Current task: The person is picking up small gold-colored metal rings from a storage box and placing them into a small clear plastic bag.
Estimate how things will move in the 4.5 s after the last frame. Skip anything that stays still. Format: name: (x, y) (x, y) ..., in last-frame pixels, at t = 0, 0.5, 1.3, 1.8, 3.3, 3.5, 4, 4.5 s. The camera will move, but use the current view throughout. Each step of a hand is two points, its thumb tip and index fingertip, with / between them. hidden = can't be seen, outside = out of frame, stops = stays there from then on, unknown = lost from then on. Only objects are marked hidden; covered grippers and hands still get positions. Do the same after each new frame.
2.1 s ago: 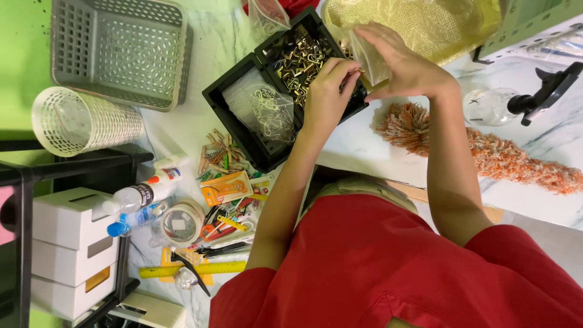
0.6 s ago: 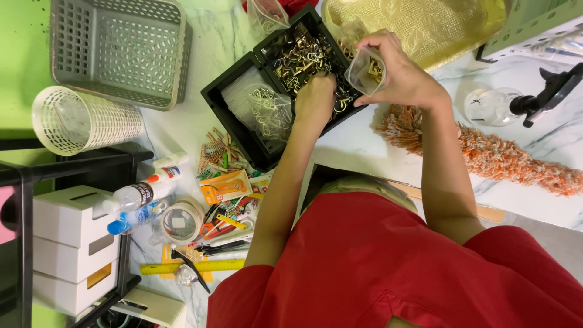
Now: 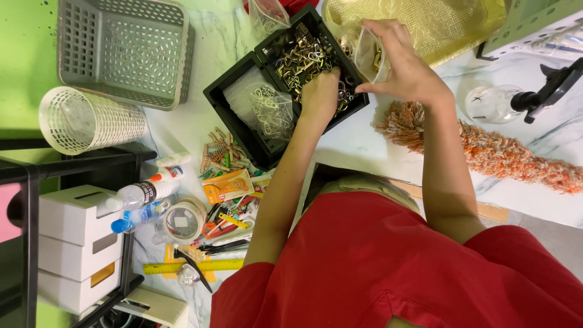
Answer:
clear plastic bag of gold corner pieces: (371, 56) (362, 48) (345, 50) (345, 50) (345, 50) (345, 50) (360, 54) (356, 54)
small round metal ring: hidden (340, 77) (265, 9) hidden hidden hidden hidden hidden
small gold metal piece: hidden hidden hidden hidden (316, 69) (328, 58) hidden hidden
left hand: (328, 86)/(333, 79) (340, 82)/(338, 72) (259, 34)/(256, 17) (255, 38)/(253, 32) (317, 71)/(315, 61) (326, 61)/(324, 54) (351, 53)/(349, 46) (317, 51)/(314, 48)
right hand: (359, 93)/(364, 24) (342, 92)/(337, 53) (266, 16)/(268, 3) (281, 36)/(281, 30) (318, 75)/(320, 58) (344, 56)/(351, 31) (354, 92)/(348, 15) (353, 94)/(345, 20)

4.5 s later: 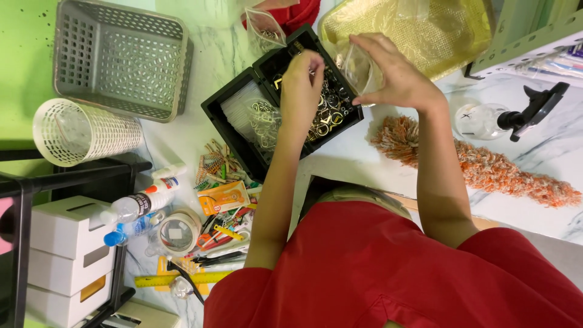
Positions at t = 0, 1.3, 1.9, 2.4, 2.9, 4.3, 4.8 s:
left hand: (321, 65)/(318, 61) (356, 79)/(355, 70) (333, 112)/(336, 106) (333, 109)/(336, 105) (365, 81)/(359, 57) (349, 82)/(345, 75) (325, 106)/(329, 107)

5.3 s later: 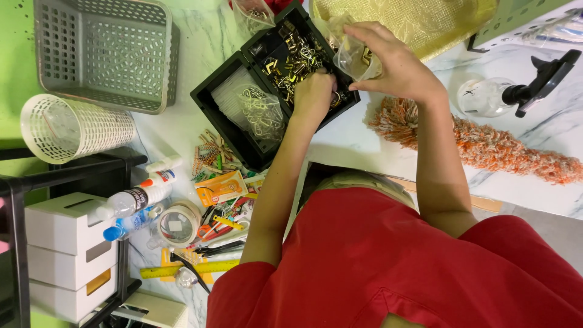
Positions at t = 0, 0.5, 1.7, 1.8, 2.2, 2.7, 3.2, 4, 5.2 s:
small metal ring: hidden hidden hidden (307, 61) (306, 78) (282, 64) (245, 21) hidden hidden
left hand: (327, 93)/(331, 88) (321, 88)/(323, 87) (328, 93)/(320, 82) (326, 93)/(317, 82) (309, 83)/(302, 66) (264, 57)/(258, 47) (245, 43)/(238, 38) (247, 58)/(245, 46) (300, 63)/(300, 53)
right hand: (350, 92)/(345, 29) (349, 93)/(344, 29) (352, 88)/(350, 19) (342, 89)/(337, 32) (313, 91)/(294, 48) (290, 68)/(278, 50) (250, 20)/(244, 9) (284, 74)/(272, 71) (317, 97)/(309, 89)

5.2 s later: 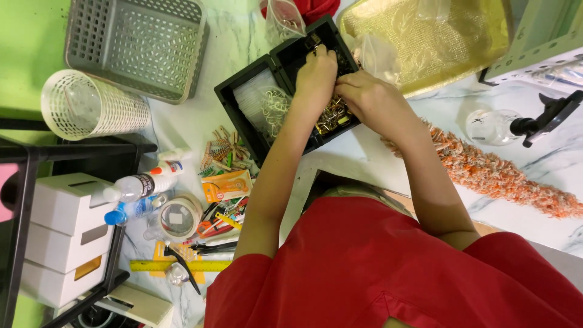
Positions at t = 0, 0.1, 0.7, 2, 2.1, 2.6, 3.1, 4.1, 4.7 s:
clear plastic bag of gold corner pieces: (380, 60) (380, 60) (380, 60) (374, 61) (377, 64) (379, 63) (385, 66) (391, 69) (380, 70)
left hand: (326, 69)/(327, 59) (329, 72)/(328, 56) (339, 102)/(340, 100) (324, 75)/(327, 64) (324, 79)/(327, 70) (327, 81)/(332, 78) (352, 69)/(352, 60) (337, 82)/(336, 77) (343, 65)/(340, 60)
right hand: (345, 101)/(338, 92) (352, 98)/(345, 90) (368, 83)/(361, 75) (365, 78)/(366, 42) (366, 109)/(367, 39) (371, 96)/(366, 34) (377, 98)/(375, 44) (377, 100)/(376, 47) (368, 105)/(367, 42)

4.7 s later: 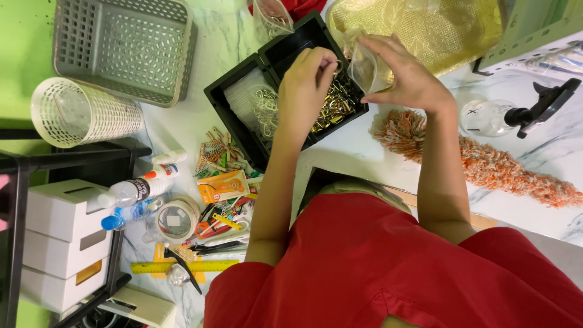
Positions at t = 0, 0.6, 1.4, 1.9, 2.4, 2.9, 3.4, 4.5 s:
clear plastic bag of gold corner pieces: (369, 69) (376, 68) (376, 68) (376, 68) (376, 68) (376, 68) (376, 68) (389, 87)
clear plastic bag of gold clasps: (350, 42) (350, 42) (350, 42) (350, 42) (350, 42) (354, 48) (353, 37) (355, 29)
small metal ring: (338, 66) (290, 37) hidden hidden hidden hidden hidden hidden
left hand: (334, 64)/(331, 59) (283, 33)/(281, 17) (318, 80)/(323, 76) (323, 84)/(329, 76) (340, 71)/(332, 65) (343, 64)/(334, 58) (341, 41)/(332, 37) (328, 91)/(338, 73)
right hand: (362, 104)/(357, 40) (293, 33)/(294, 24) (372, 106)/(354, 27) (364, 76)/(341, 22) (366, 48)/(349, 15) (365, 65)/(345, 36) (361, 53)/(334, 20) (399, 95)/(364, 67)

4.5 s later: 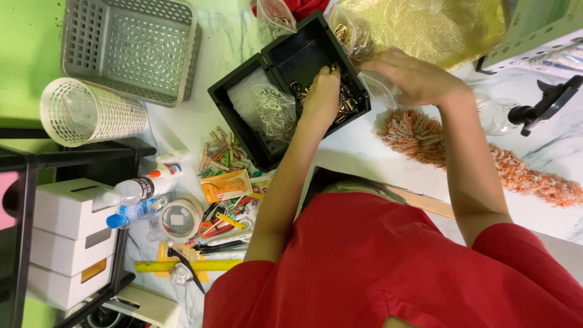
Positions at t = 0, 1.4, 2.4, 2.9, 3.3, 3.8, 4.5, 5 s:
clear plastic bag of gold corner pieces: (381, 89) (380, 74) (375, 75) (376, 76) (373, 78) (371, 80) (368, 71) (368, 71)
left hand: (326, 93)/(336, 75) (348, 74)/(345, 58) (337, 98)/(341, 89) (347, 90)/(346, 87) (347, 82)/(347, 76) (282, 9)/(279, 8) (309, 91)/(311, 83) (304, 93)/(303, 88)
right hand: (396, 96)/(361, 69) (369, 112)/(365, 53) (366, 111)/(363, 54) (366, 112)/(363, 56) (367, 116)/(358, 50) (365, 118)/(354, 50) (340, 105)/(331, 102) (321, 100)/(314, 95)

